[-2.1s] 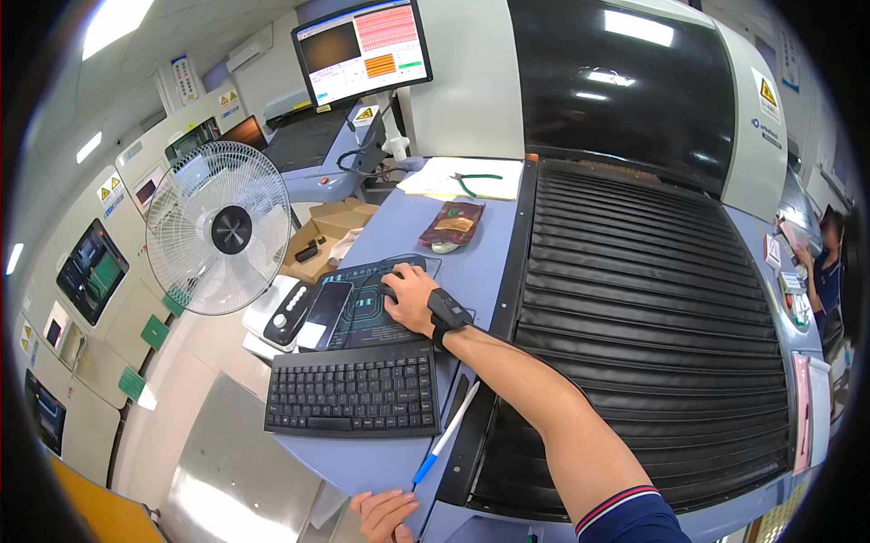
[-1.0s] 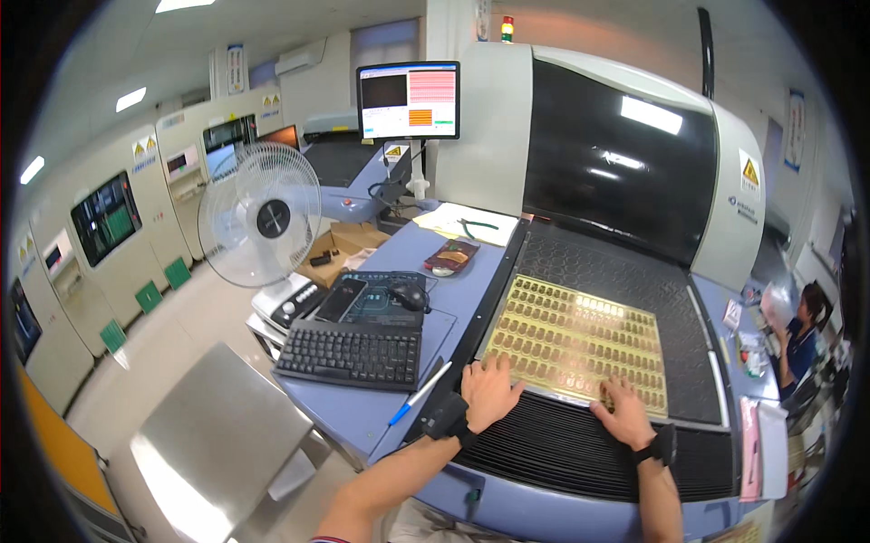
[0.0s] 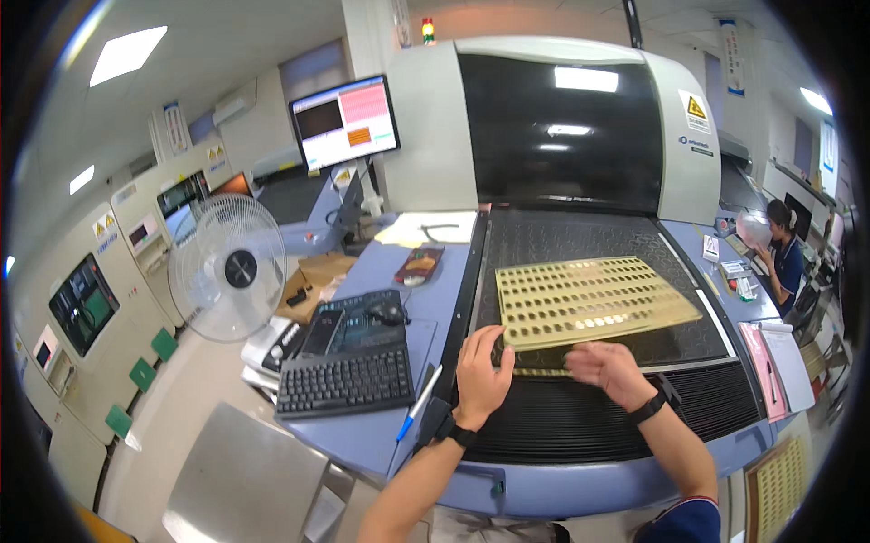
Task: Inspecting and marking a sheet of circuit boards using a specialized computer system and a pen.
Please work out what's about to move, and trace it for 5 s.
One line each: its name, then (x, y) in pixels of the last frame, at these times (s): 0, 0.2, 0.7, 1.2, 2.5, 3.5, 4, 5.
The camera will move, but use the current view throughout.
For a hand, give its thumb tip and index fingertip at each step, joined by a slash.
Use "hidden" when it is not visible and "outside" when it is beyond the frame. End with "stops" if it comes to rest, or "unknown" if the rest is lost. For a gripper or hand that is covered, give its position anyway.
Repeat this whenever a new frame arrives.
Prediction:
yellow circuit board sheet: (587, 301) (564, 307) (566, 318) (555, 319) (564, 316) stops
left hand: (507, 346)/(499, 326) (525, 377)/(511, 358) (541, 397)/(519, 370) (563, 398)/(539, 370) (545, 416)/(538, 408) (543, 415)/(538, 401) (541, 414)/(538, 397) (557, 408)/(553, 379)
right hand: (590, 345)/(578, 348) (586, 362)/(586, 355) (590, 389)/(601, 368) (582, 394)/(594, 360) (378, 324)/(374, 309) unknown

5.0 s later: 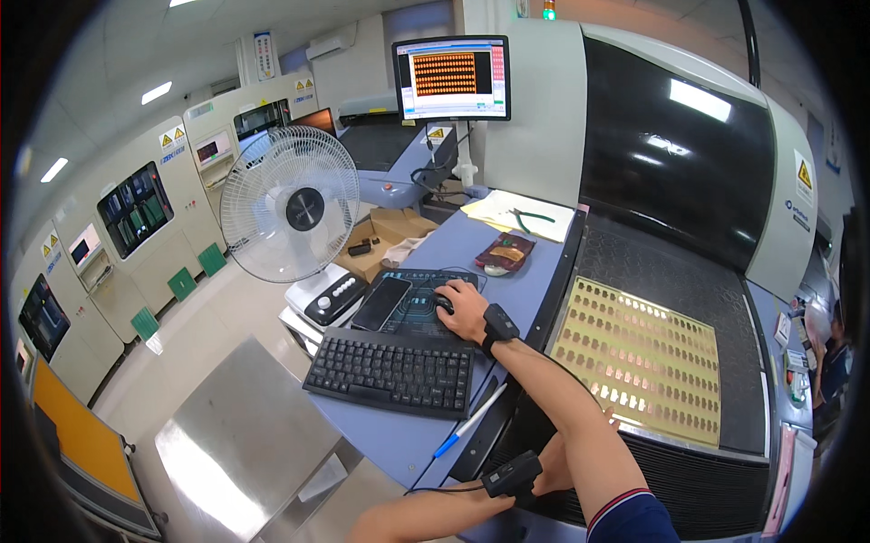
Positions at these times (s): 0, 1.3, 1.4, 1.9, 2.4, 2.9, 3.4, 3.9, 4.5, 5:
left hand: (600, 457)/(609, 426) (306, 389)/(301, 370) (306, 389)/(301, 370) (305, 388)/(301, 371) (300, 385)/(301, 368) (295, 373)/(304, 360) (298, 375)/(307, 361) stops

